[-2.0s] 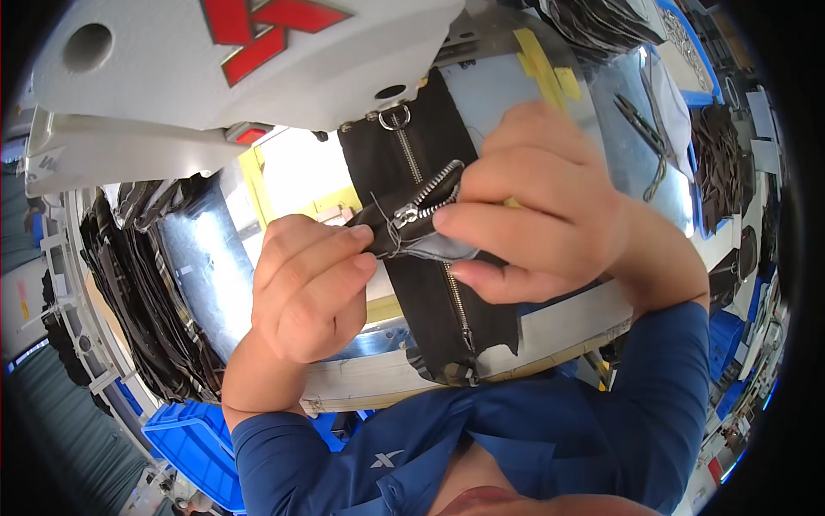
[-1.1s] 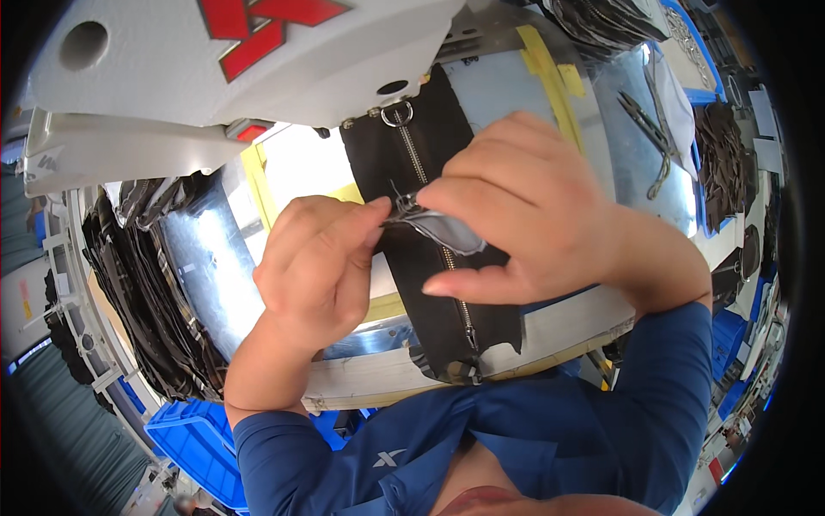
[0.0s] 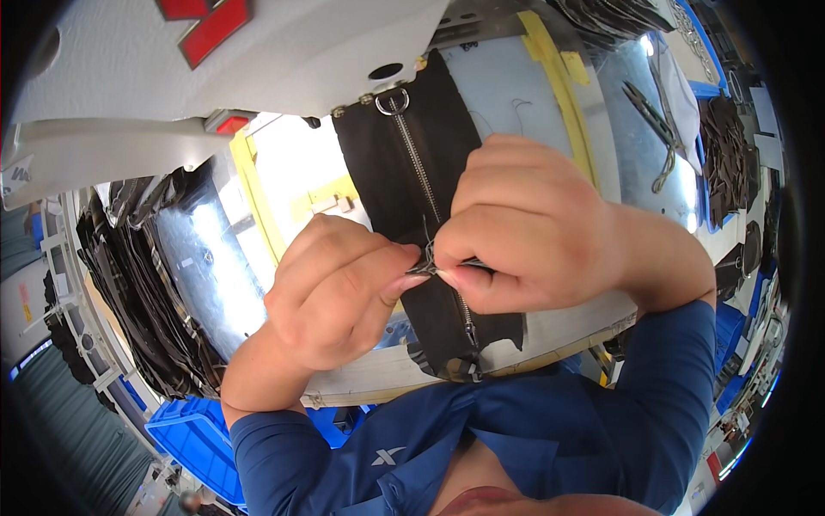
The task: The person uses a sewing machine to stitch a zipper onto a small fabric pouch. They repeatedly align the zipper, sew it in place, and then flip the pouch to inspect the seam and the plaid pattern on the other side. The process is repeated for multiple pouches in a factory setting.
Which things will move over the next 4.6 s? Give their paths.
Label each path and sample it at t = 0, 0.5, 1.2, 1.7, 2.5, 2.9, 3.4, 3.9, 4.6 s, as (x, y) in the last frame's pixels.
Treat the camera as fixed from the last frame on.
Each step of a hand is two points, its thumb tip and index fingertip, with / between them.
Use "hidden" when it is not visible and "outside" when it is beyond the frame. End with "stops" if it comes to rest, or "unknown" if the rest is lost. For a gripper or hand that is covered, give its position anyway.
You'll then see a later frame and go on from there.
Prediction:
small black zippered pouch with gray lining: (428, 262) (426, 266) (423, 262) (423, 265) (396, 220) (403, 215) (406, 204) (403, 210) (381, 207)
left hand: (410, 267)/(403, 250) (409, 269)/(407, 248) (413, 266)/(407, 250) (418, 267)/(403, 257) (324, 262)/(302, 240) (340, 256)/(354, 249) (357, 246)/(353, 234) (342, 250)/(336, 242) (310, 235)/(294, 227)
right hand: (457, 258)/(460, 256) (452, 260)/(453, 257) (452, 254)/(454, 252) (451, 256)/(455, 256) (485, 195)/(499, 189) (454, 208)/(484, 196) (459, 172)/(473, 172) (467, 169)/(462, 142) (461, 215)/(467, 197)

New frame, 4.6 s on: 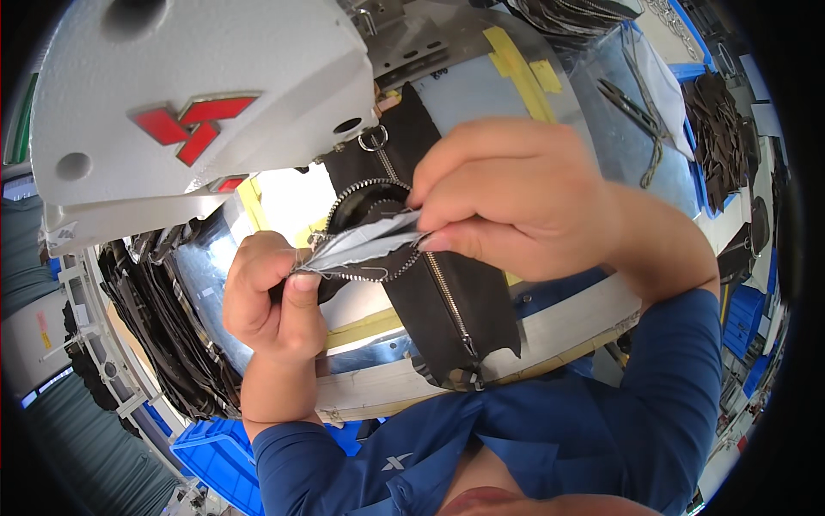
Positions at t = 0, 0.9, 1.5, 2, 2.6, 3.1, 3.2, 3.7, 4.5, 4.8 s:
small black zippered pouch with gray lining: (365, 237) (368, 260) (371, 283) (369, 298) (347, 342) (346, 341) (331, 319) (374, 240) (418, 293) (423, 289)
left hand: (308, 265)/(294, 259) (315, 255)/(333, 228) (333, 262)/(354, 248) (329, 272)/(348, 256) (308, 328)/(292, 350) (305, 346)/(306, 366) (317, 330)/(294, 357) (374, 310)/(300, 285) (380, 273)/(376, 261) (380, 266)/(381, 244)
right hand: (434, 239)/(434, 223) (423, 287)/(415, 198) (425, 338)/(411, 222) (427, 356)/(413, 252) (437, 357)/(430, 308) (448, 366)/(439, 311) (439, 355)/(438, 290) (435, 239)/(442, 223) (442, 260)/(425, 240) (443, 240)/(428, 237)

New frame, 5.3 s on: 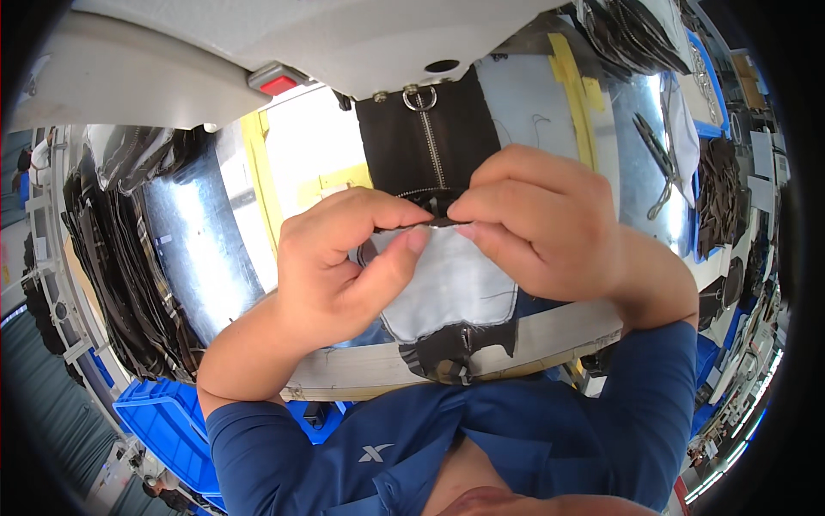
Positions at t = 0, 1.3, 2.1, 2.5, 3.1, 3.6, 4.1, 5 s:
small black zippered pouch with gray lining: (446, 272) (431, 180) (430, 173) (433, 166) (443, 165) (445, 165) (441, 167) (457, 166)
left hand: (411, 240)/(411, 222) (377, 113)/(364, 101) (367, 104)/(359, 81) (363, 104)/(357, 77) (361, 111)/(357, 85) (370, 115)/(363, 84) (363, 115)/(354, 93) (444, 248)/(462, 145)
right hand: (470, 224)/(464, 212) (434, 90)/(446, 85) (426, 78)/(442, 75) (425, 76)/(442, 72) (438, 72)/(463, 74) (442, 74)/(463, 75) (442, 73)/(462, 75) (456, 74)/(473, 77)

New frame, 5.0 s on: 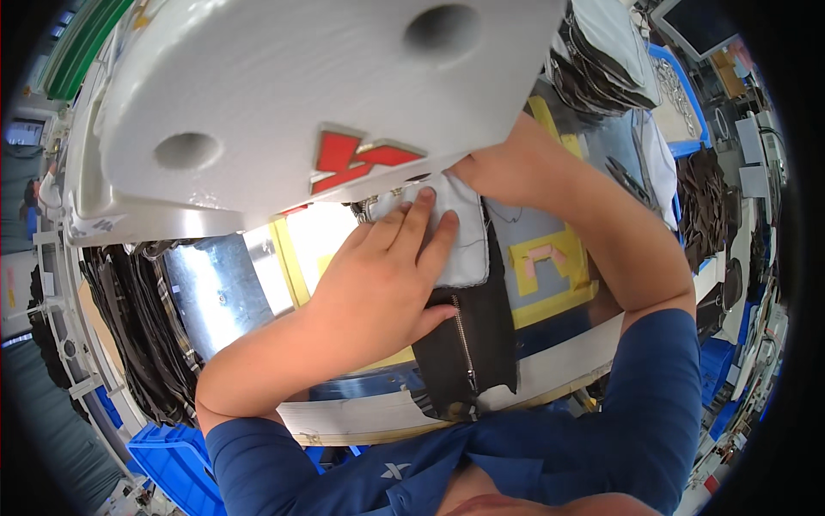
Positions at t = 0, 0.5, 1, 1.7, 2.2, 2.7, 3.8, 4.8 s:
small black zippered pouch with gray lining: (447, 235) (425, 232) (414, 229) (406, 231) (423, 216) (416, 208) (254, 387) (419, 501)
long black zipper panel with plaid flap: (463, 325) (463, 325) (463, 325) (463, 325) (463, 325) (463, 325) (436, 400) (418, 234)
left hand: (440, 307)/(450, 218) (435, 301)/(437, 225) (429, 295)/(441, 238) (421, 294)/(434, 242) (435, 296)/(450, 245) (422, 286)/(450, 241) (429, 424)/(437, 373) outside
right hand: (441, 151)/(457, 149) (437, 157)/(432, 148) (442, 167)/(437, 148) (431, 163)/(413, 140) (449, 152)/(454, 148) (439, 153)/(450, 148) (489, 423)/(485, 405) (442, 433)/(400, 402)

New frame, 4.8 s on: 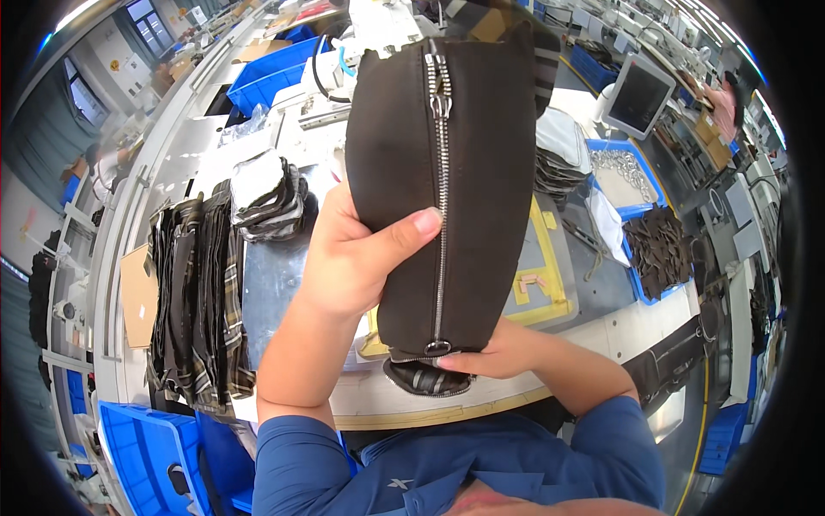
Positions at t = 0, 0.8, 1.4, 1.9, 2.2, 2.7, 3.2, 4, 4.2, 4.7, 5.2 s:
small black zippered pouch with gray lining: (428, 375) (469, 382) (479, 369) (478, 373) (478, 374) (475, 377) (478, 370) (479, 369) (483, 366) (486, 365) (494, 373)
long black zipper panel with plaid flap: (441, 206) (453, 296) (458, 303) (461, 310) (458, 315) (459, 312) (466, 314) (465, 318) (469, 317) (473, 302) (461, 317)
left hand: (428, 219)/(439, 177) (462, 266)/(461, 232) (466, 278)/(459, 234) (471, 289)/(469, 260) (472, 290)/(468, 260) (474, 286)/(470, 250) (465, 309)/(474, 286) (461, 312)/(465, 286) (454, 307)/(460, 292) (450, 321)/(472, 309) (453, 333)/(474, 338)
right hand: (443, 370)/(416, 343) (471, 237)/(465, 210) (498, 223)/(482, 216) (496, 213)/(483, 224) (527, 187)/(505, 200) (483, 256)/(476, 235) (501, 285)/(479, 232) (477, 293)/(464, 237) (473, 291)/(464, 242) (476, 290)/(467, 257) (472, 327)/(474, 286)

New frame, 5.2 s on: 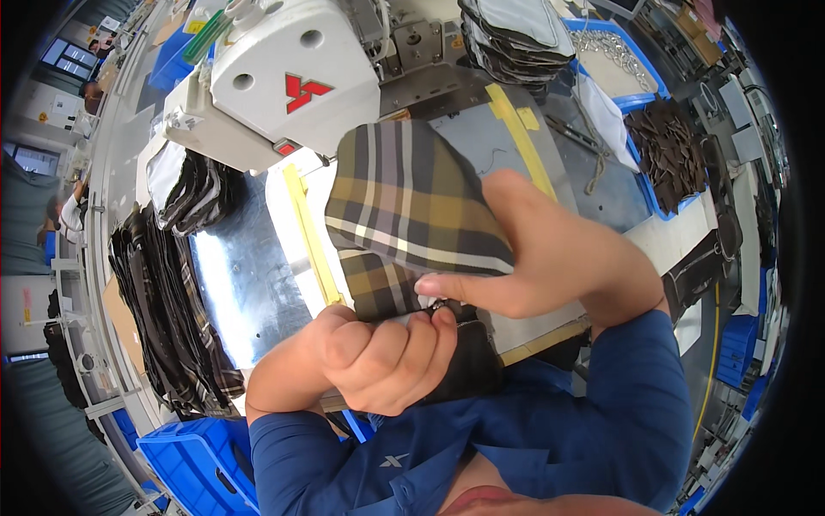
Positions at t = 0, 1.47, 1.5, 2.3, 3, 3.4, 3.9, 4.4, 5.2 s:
small black zippered pouch with gray lining: (470, 364) (445, 367) (443, 365) (424, 373) (422, 378) (423, 373) (426, 369) (427, 365) (460, 380)
long black zipper panel with plaid flap: (419, 284) (415, 293) (423, 298) (403, 299) (407, 303) (407, 279) (413, 286) (420, 282) (427, 256)
left hand: (411, 309)/(437, 317) (404, 328)/(404, 340) (400, 325)/(401, 333) (368, 340)/(381, 316) (388, 325)/(387, 324) (384, 327)/(379, 302) (414, 296)/(405, 261) (418, 297)/(424, 263) (399, 164)/(399, 157)
right hand: (429, 308)/(425, 243) (450, 290)/(419, 274) (447, 292)/(415, 273) (451, 324)/(439, 310) (448, 330)/(438, 318) (443, 301)/(432, 297) (434, 278)/(432, 266) (449, 300)/(437, 285) (416, 171)/(421, 173)

